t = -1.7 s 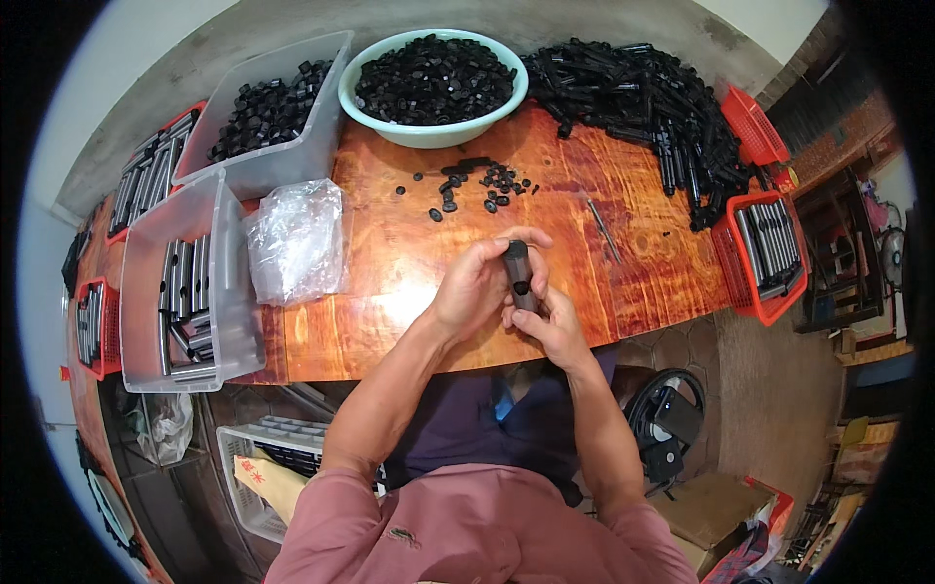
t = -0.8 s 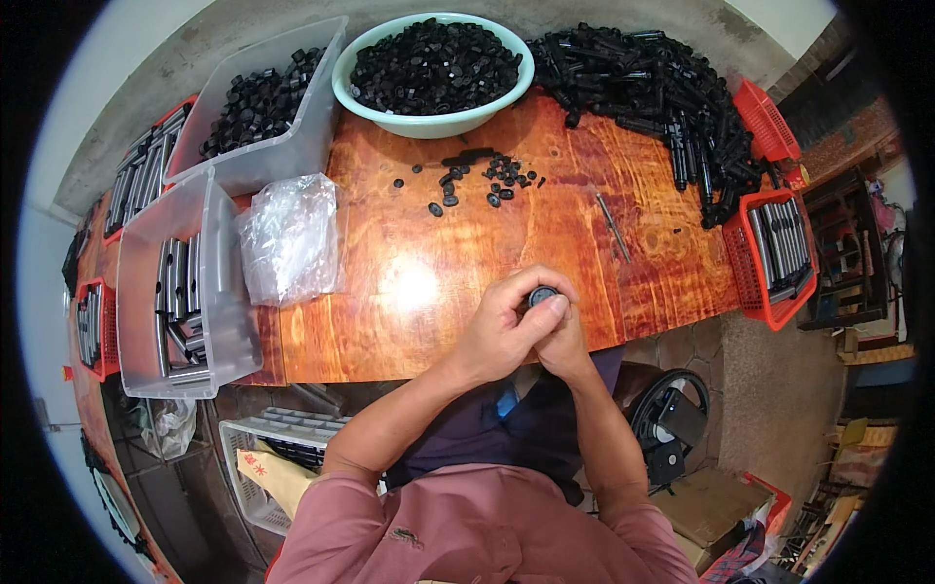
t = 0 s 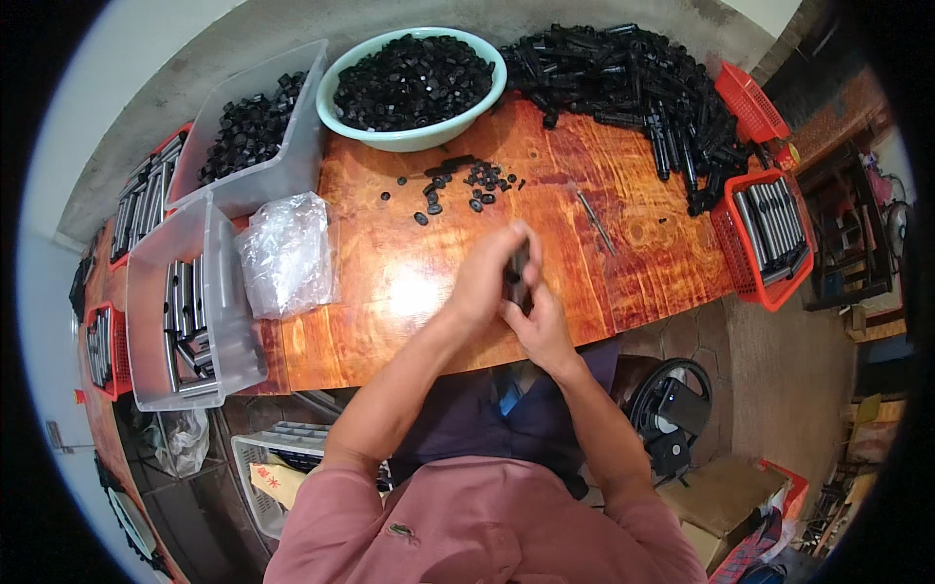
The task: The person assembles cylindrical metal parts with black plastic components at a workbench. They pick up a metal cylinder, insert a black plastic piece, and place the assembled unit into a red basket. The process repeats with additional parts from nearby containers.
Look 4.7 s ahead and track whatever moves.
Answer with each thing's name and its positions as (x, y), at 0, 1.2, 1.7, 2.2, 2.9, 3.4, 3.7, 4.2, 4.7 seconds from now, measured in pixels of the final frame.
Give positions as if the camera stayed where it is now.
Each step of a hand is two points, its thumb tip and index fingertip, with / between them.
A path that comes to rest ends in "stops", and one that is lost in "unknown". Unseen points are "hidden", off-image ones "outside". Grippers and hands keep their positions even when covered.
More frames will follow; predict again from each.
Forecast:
metal cylinder with black plastic insert: (517, 277) (464, 266) (484, 269) (491, 281) stops
thin metal rod tool: (595, 222) (595, 222) (597, 217) (547, 261) (535, 273) (532, 283) (534, 272) (529, 275) (519, 292)
left hand: (515, 224)/(535, 261) (422, 211)/(455, 214) (459, 215)/(491, 206) (472, 222)/(510, 218) (481, 225)/(520, 223) (483, 224)/(521, 222) (479, 223)/(517, 222) stops
right hand: (501, 301)/(506, 285) (517, 296)/(518, 274) (612, 221)/(620, 223) (555, 267)/(542, 252) (552, 271)/(539, 258) (545, 287)/(539, 273) (541, 274)/(538, 262) (535, 277)/(534, 267) (509, 283)/(509, 273)

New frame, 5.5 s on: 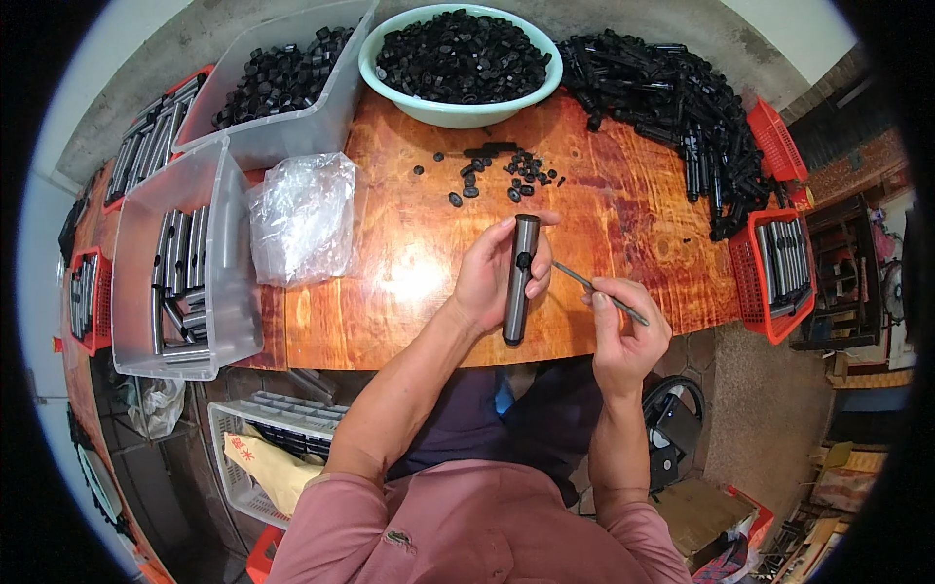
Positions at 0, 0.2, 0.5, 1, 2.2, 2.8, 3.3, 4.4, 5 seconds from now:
metal cylinder with black plastic insert: (520, 280) (523, 279) (544, 281) (547, 290) (545, 291) (544, 303) (545, 324) (558, 287) (565, 272)
thin metal rod tool: (600, 293) (605, 294) (619, 299) (631, 313) (620, 265) stops
left hand: (508, 216)/(555, 220) (508, 220)/(553, 223) (537, 250)/(573, 237) (542, 278)/(575, 268) (550, 249)/(581, 244) (565, 267)/(583, 268) (580, 292)/(584, 301) (548, 291)/(571, 251) (547, 253)/(549, 224)
right hand: (597, 294)/(600, 285) (601, 297)/(604, 286) (617, 303)/(619, 289) (631, 314)/(631, 302) (623, 282)/(620, 261) (623, 281)/(624, 260) (611, 306)/(602, 282) (555, 317)/(586, 261) (556, 294)/(566, 272)

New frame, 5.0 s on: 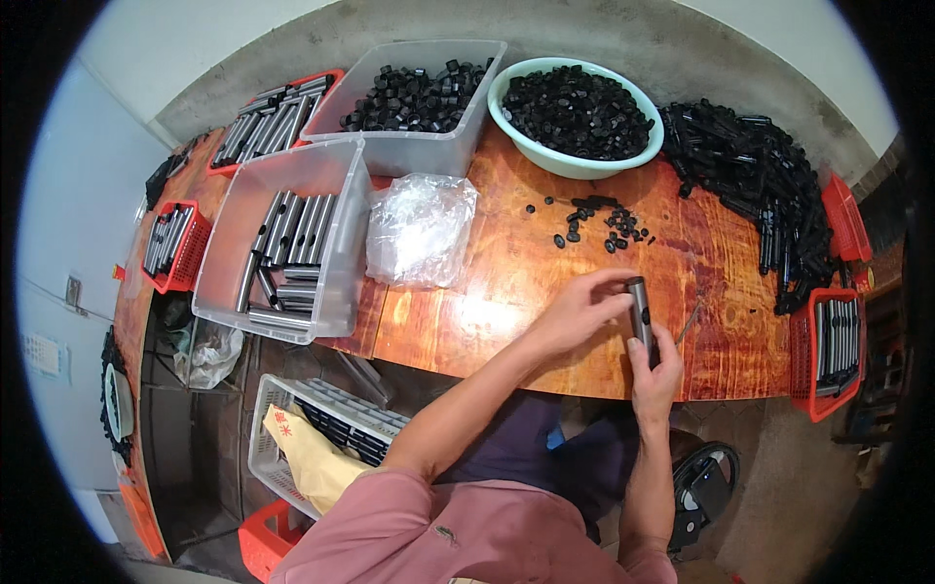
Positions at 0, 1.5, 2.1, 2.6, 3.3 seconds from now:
metal cylinder with black plastic insert: (643, 321) (540, 375) hidden hidden hidden
clear plastic bag: (421, 229) (568, 321) (526, 352) (504, 416) (514, 411)
left hand: (632, 301)/(637, 276) (524, 330)/(535, 291) (507, 323)/(530, 314) (512, 377)/(540, 377) (512, 385)/(533, 380)
right hand: (631, 341)/(643, 323) (532, 401)/(530, 358) (527, 419)/(530, 428) (505, 453)/(496, 450) (466, 395)/(475, 367)

